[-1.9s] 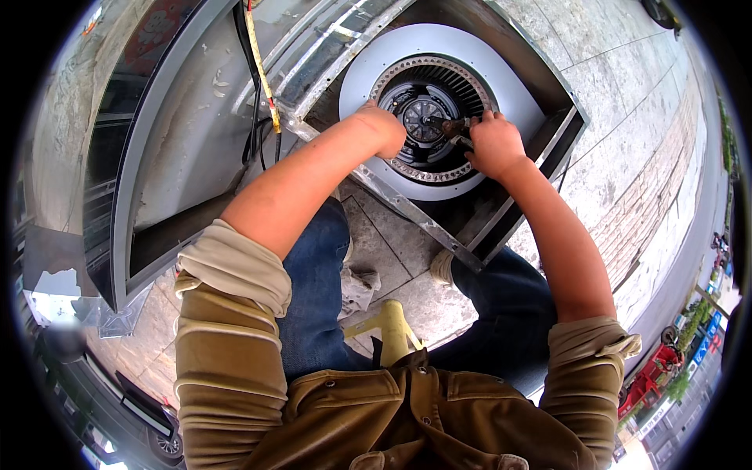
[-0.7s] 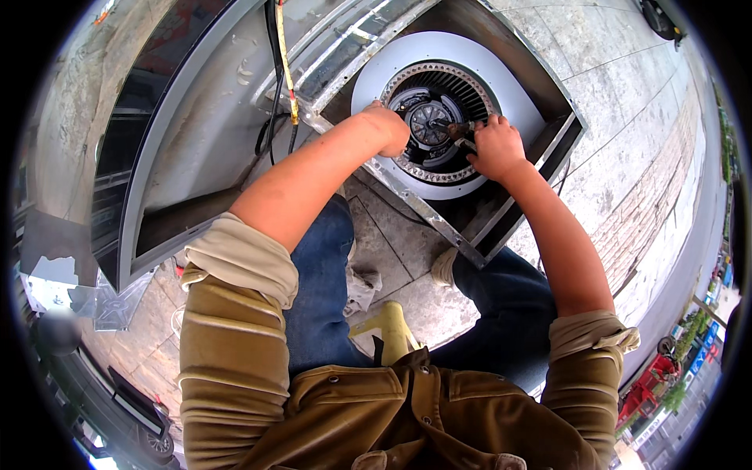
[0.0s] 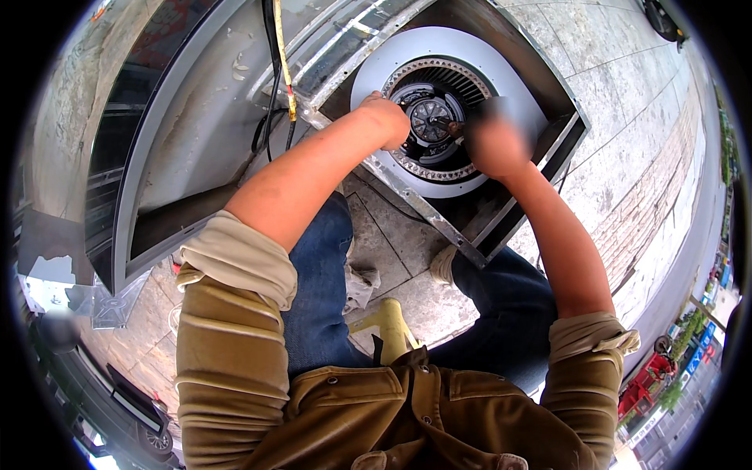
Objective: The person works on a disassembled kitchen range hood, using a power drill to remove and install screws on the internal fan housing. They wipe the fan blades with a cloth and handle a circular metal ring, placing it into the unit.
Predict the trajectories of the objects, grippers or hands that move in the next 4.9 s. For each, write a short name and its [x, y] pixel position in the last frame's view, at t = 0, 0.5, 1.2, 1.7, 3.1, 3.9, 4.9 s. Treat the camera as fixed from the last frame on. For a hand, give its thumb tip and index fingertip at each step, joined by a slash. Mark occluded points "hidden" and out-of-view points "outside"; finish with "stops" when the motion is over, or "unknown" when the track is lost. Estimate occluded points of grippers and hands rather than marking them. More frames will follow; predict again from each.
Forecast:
black and grey range hood: [323, 103] [315, 101] [269, 110] [290, 98] [243, 182] [398, 115] [320, 112]
pale metal ring: hidden [148, 280] [203, 203] [143, 206] [193, 254] stops
left hand: [390, 139]/[385, 136] [270, 248]/[279, 225] [244, 224]/[235, 215] [143, 233]/[139, 229] [186, 243]/[201, 227] [257, 291]/[244, 276] [257, 342]/[250, 333]
right hand: [473, 134]/[478, 131] [514, 149]/[524, 117] [424, 278]/[422, 267] [445, 278]/[448, 264] [401, 267]/[420, 247] [409, 261]/[431, 242] [419, 269]/[430, 251]

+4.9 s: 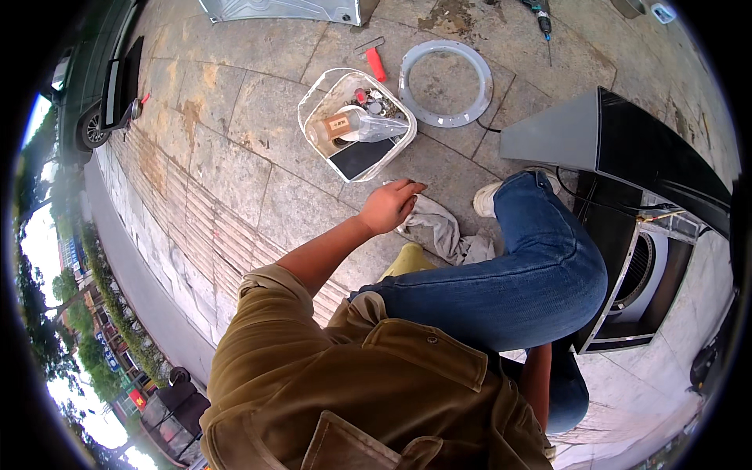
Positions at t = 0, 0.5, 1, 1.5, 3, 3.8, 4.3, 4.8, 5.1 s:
black and grey range hood: [635, 200] [643, 199] hidden hidden [635, 222] [650, 204] [655, 266] [654, 269] [653, 272]
clear plastic bag: [378, 128] [381, 128] [299, 95] [343, 95] stops
left hand: [412, 199]/[423, 188] [366, 136]/[366, 125] [294, 110]/[289, 108] [353, 130]/[344, 111] [541, 83]/[535, 57] [608, 106]/[612, 99] [631, 311]/[654, 284] [582, 200]/[582, 195] [482, 186]/[483, 181]
right hand: [542, 302]/[546, 299] [556, 328]/[559, 319] unknown

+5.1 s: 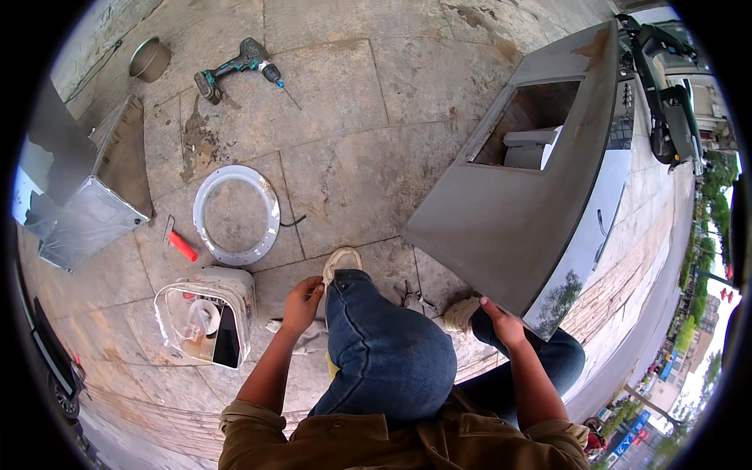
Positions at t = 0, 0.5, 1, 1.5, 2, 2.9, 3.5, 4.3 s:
black and grey range hood: [541, 188] [527, 200] [536, 204] [536, 192] [529, 185] [521, 179] stops
pale metal ring: [236, 215] [236, 215] [236, 215] [229, 226] [244, 217] [279, 236] stops
teal cordless drill: [237, 65] [237, 65] [237, 65] [237, 65] [237, 65] [234, 67] [264, 67] [323, 130]
left hand: [322, 288]/[321, 279] [277, 326]/[273, 316] [232, 338]/[219, 326] [284, 262]/[271, 243] [273, 253]/[269, 242] [296, 100]/[293, 111] [298, 66]/[306, 66] [341, 182]/[337, 185]
right hand: [484, 303]/[487, 295] [480, 285]/[481, 272] [481, 283]/[479, 275] [479, 285]/[475, 276] [476, 287]/[474, 281] [489, 295]/[487, 292] [477, 301]/[474, 297] [468, 295]/[465, 284]

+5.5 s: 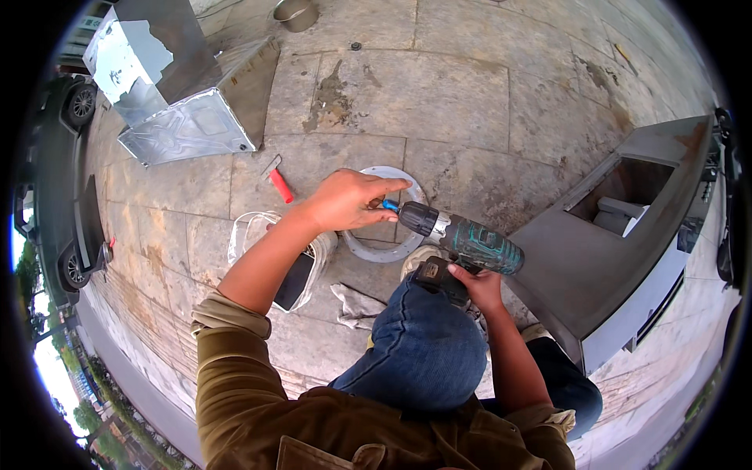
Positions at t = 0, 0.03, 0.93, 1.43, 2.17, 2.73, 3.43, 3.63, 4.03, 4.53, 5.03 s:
black and grey range hood: [617, 241] [617, 241] [617, 241] [617, 241] [617, 241] [617, 241] [617, 241] [617, 241] [617, 241] [617, 241] [632, 233]
teal cordless drill: [461, 244] [465, 242] [327, 78] [339, 68] [366, 104] [424, 133] [434, 135] [452, 136] stops
small dark fan cap nut: [356, 46] [356, 46] [356, 46] [361, 45] [420, 126] [461, 212] [461, 212] [461, 212] [458, 203] [501, 216] hidden
left hand: [389, 221]/[406, 188] [398, 215]/[410, 182] [338, 76]/[331, 76] [348, 66]/[339, 67] [367, 131]/[361, 132] [423, 156]/[418, 144] [417, 161]/[409, 157] [445, 213]/[443, 201] [456, 209]/[460, 198] [501, 208]/[513, 203] [567, 372]/[578, 371]
right hand: [451, 269]/[459, 252] [453, 265]/[462, 249] [511, 345]/[518, 327] [516, 358]/[523, 344] [514, 355]/[520, 338] [508, 349]/[515, 332] [510, 349]/[517, 335] [513, 351]/[518, 339] [525, 355]/[529, 350] [564, 344]/[578, 327] [617, 316]/[636, 309]

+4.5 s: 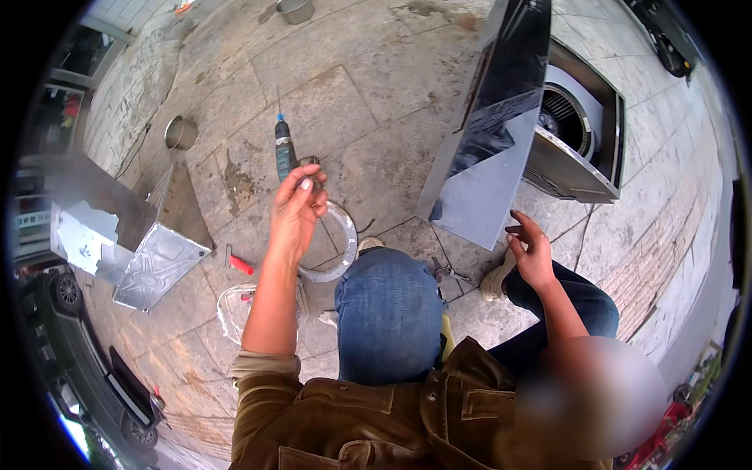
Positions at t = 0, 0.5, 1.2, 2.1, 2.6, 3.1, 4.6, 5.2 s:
black and grey range hood: [523, 129] [510, 98] [519, 111] [507, 99] [485, 97] [454, 138] [447, 146] [447, 146]
small dark fan cap nut: [314, 183] hidden hidden hidden hidden hidden [520, 191] [504, 191]
left hand: [305, 179]/[321, 168] [491, 260]/[508, 252] [462, 239]/[480, 239] [412, 216]/[434, 220] [343, 199]/[365, 195] [295, 214]/[315, 205] [480, 203]/[479, 198] [471, 206]/[469, 204]
right hand: [513, 239]/[516, 215] [573, 179]/[587, 159] [578, 169]/[585, 163] [597, 184]/[596, 190] [587, 190]/[586, 198] [535, 265]/[530, 271] [524, 192]/[523, 189] [507, 193]/[507, 190]

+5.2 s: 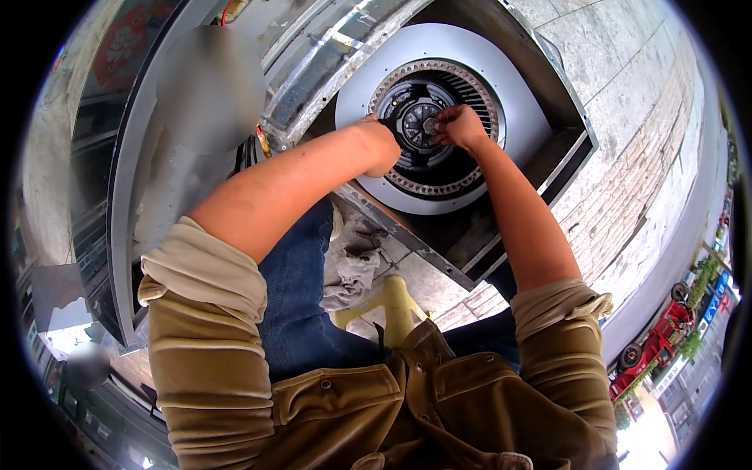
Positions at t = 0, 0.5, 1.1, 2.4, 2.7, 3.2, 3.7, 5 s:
right hand: [436, 128]/[435, 123] [438, 128]/[436, 120] [436, 128]/[433, 117] [432, 128]/[431, 118] [435, 130]/[437, 122] [433, 130]/[436, 120] [433, 129]/[430, 117] [437, 132]/[417, 114]

